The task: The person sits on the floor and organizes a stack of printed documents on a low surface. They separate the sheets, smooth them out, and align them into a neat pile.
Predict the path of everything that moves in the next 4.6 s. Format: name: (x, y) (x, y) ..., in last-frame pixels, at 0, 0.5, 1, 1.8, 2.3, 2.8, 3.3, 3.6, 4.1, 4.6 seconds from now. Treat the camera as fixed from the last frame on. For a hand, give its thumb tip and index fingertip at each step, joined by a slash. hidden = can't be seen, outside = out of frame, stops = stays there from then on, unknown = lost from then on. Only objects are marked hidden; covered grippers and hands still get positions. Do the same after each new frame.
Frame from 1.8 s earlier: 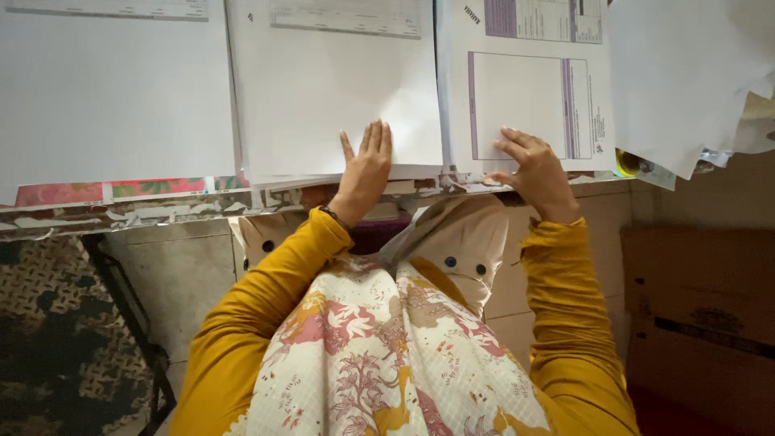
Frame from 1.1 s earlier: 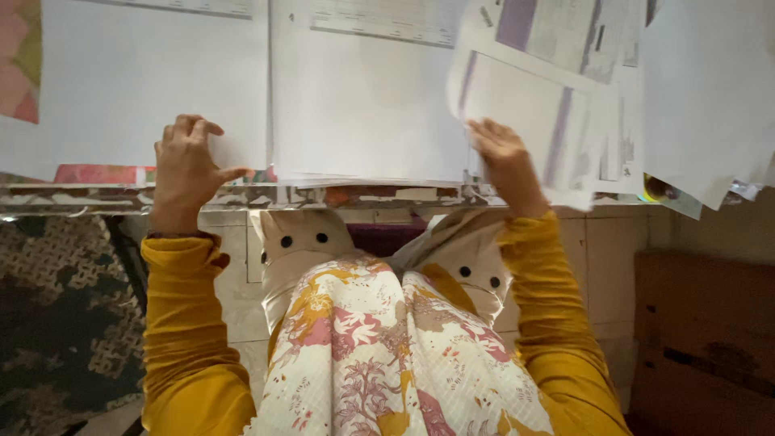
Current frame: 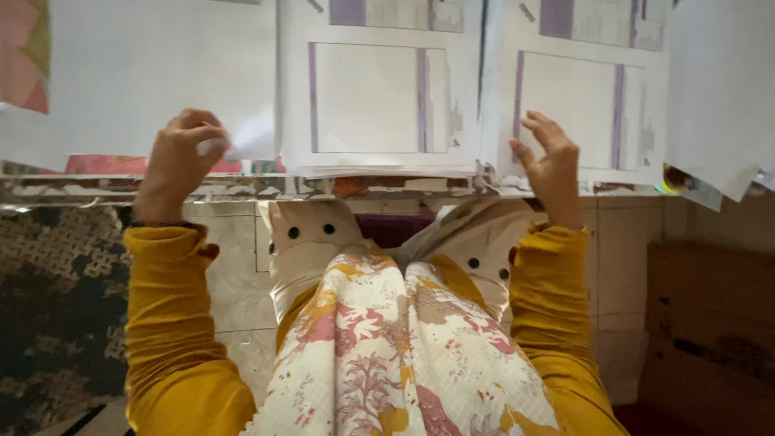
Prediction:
white sheet with printed table: (163, 55) (162, 52) (162, 47) (380, 62) hidden hidden hidden hidden hidden hidden
white sheet with printed table: hidden hidden hidden (161, 54) (161, 54) (162, 51) (369, 63) (379, 67) hidden hidden
purple-bordered form: (581, 58) (581, 58) (581, 58) (575, 55) (392, 38) (382, 50) hidden hidden hidden hidden
purple-bordered form: hidden hidden hidden hidden (583, 58) (583, 58) (583, 58) (584, 58) (403, 41) (381, 54)
left hand: (233, 152)/(233, 143) (243, 159)/(230, 140) (215, 128)/(223, 99) (454, 173)/(430, 122) (250, 171)/(236, 141) (226, 131)/(235, 108) (411, 156)/(431, 124) (452, 175)/(440, 135) (257, 177)/(237, 147) (232, 137)/(240, 117)
right hand: (511, 148)/(520, 128) (523, 190)/(535, 149) (527, 175)/(530, 155) (528, 151)/(512, 133) (345, 134)/(325, 122) (381, 165)/(387, 126) (522, 185)/(531, 158) (533, 166)/(522, 144) (356, 147)/(336, 129) (377, 172)/(380, 136)

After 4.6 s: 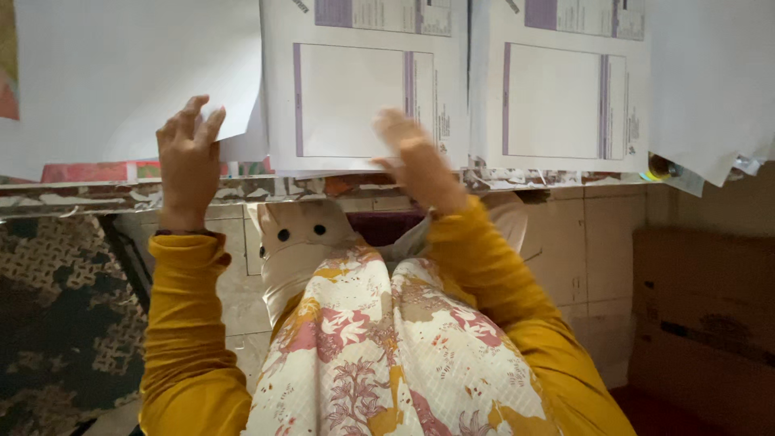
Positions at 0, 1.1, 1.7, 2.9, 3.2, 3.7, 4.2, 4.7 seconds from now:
white sheet with printed table: (139, 55) (342, 70) hidden hidden hidden hidden hidden hidden
white sheet with printed table: hidden (138, 61) (135, 52) (340, 65) hidden hidden hidden hidden
white sheet with printed table: hidden hidden hidden (139, 55) (139, 55) (145, 56) (143, 76) (139, 63)
purple-bordered form: (569, 46) (495, 55) (367, 36) hidden hidden hidden hidden hidden
purple-bordered form: hidden (582, 48) (582, 48) (492, 52) (380, 42) (376, 51) stops
left hand: (219, 135)/(226, 114) (332, 151)/(317, 130) (232, 161)/(225, 124) (303, 146)/(286, 115) (246, 171)/(232, 140) (223, 155)/(235, 138) (274, 134)/(236, 124) (223, 147)/(225, 120)
right hand: (369, 167)/(371, 130) (423, 128)/(404, 116) (314, 176)/(315, 127) (426, 130)/(407, 118) (330, 144)/(316, 132) (427, 152)/(431, 131) (506, 141)/(508, 137) (513, 158)/(513, 142)

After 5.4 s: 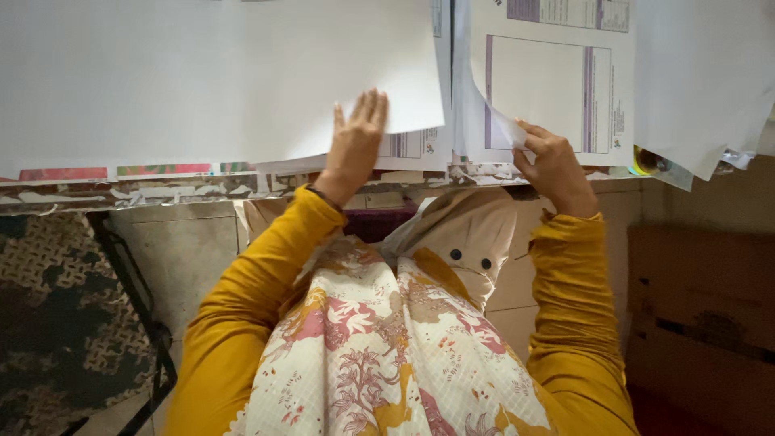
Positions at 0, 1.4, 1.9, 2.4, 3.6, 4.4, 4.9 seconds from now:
white sheet with printed table: (115, 61) (119, 54) (301, 45) (346, 63) hidden hidden hidden
white sheet with printed table: hidden hidden (111, 59) (111, 59) (111, 59) (122, 46) (201, 50)
purple-bordered form: (552, 42) (348, 36) (420, 67) hidden hidden hidden hidden
purple-bordered form: hidden (550, 40) (550, 40) (547, 41) (343, 45) (363, 41) (363, 41)
left hand: (366, 134)/(388, 100) (210, 166)/(210, 135) (334, 125)/(363, 88) (426, 169)/(408, 124) (210, 168)/(206, 151) (198, 152)/(197, 152) (258, 118)/(272, 88)
right hand: (508, 157)/(513, 155) (337, 161)/(334, 117) (496, 175)/(510, 143) (499, 172)/(506, 144) (300, 166)/(286, 131) (484, 175)/(501, 147) (492, 168)/(496, 149)

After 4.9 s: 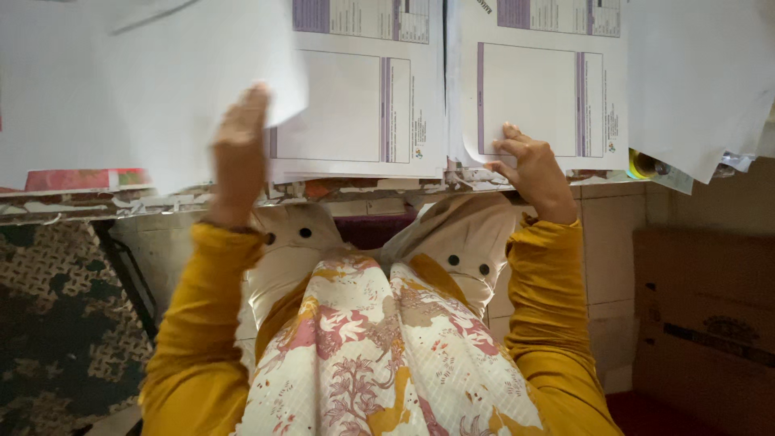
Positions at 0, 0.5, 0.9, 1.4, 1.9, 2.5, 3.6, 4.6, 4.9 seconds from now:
white sheet with printed table: (200, 63) (339, 64) (302, 72) hidden hidden hidden hidden hidden hidden
white sheet with printed table: hidden (113, 68) (113, 68) (113, 68) (191, 65) (342, 74) (300, 83) (339, 155) (326, 164)
purple-bordered form: (542, 46) (542, 44) (444, 50) (348, 57) (358, 58) hidden hidden hidden hidden
purple-bordered form: hidden hidden (540, 46) (540, 46) (540, 46) (540, 46) (431, 36) (339, 47) (344, 45)
left hand: (256, 127)/(269, 98) (403, 162)/(410, 128) (273, 161)/(251, 139) (208, 161)/(201, 156) (252, 132)/(260, 105) (403, 162)/(415, 142) (407, 168)/(412, 156) (408, 151)/(408, 146) (430, 162)/(423, 154)
right hand: (488, 172)/(492, 154) (509, 155)/(496, 131) (390, 125)/(369, 120) (299, 153)/(288, 141) (460, 166)/(479, 135) (487, 173)/(493, 152) (386, 99)/(360, 88) (429, 158)/(435, 148) (421, 154)/(425, 150)

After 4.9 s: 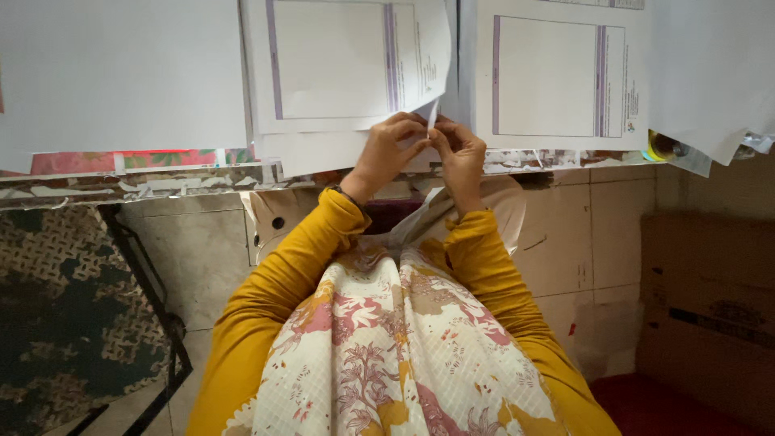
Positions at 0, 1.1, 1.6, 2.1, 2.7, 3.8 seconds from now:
white sheet with printed table: (333, 145) (334, 141) (435, 77) hidden hidden hidden
purple-bordered form: (351, 18) (342, 11) (352, 19) (346, 33) (346, 28) (334, 18)
left hand: (440, 144)/(433, 135) (403, 129)/(403, 112) (392, 74)/(392, 74) (402, 159)/(408, 148) (336, 170)/(330, 134) (148, 176)/(115, 166)
right hand: (430, 135)/(435, 131) (467, 138)/(453, 130) (457, 116)/(462, 105) (435, 147)/(442, 136) (406, 182)/(411, 182) (333, 118)/(339, 73)

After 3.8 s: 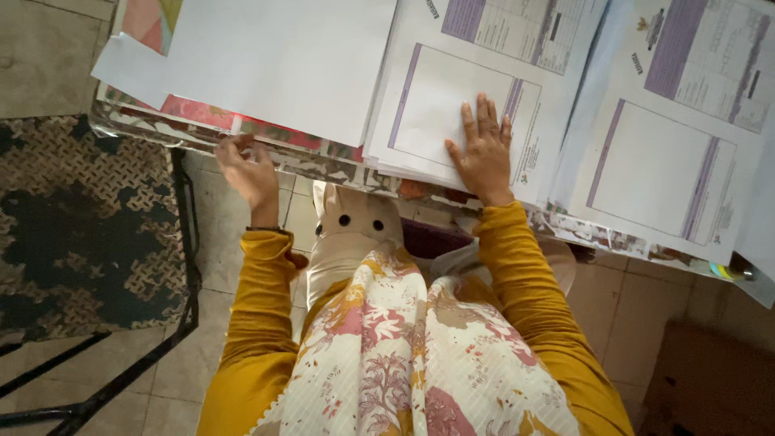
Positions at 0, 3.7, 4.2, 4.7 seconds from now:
stack of white sheets with printed tables: (279, 36) (309, 38) (307, 51) (302, 58)
right hand: (444, 144)/(463, 105) outside outside outside

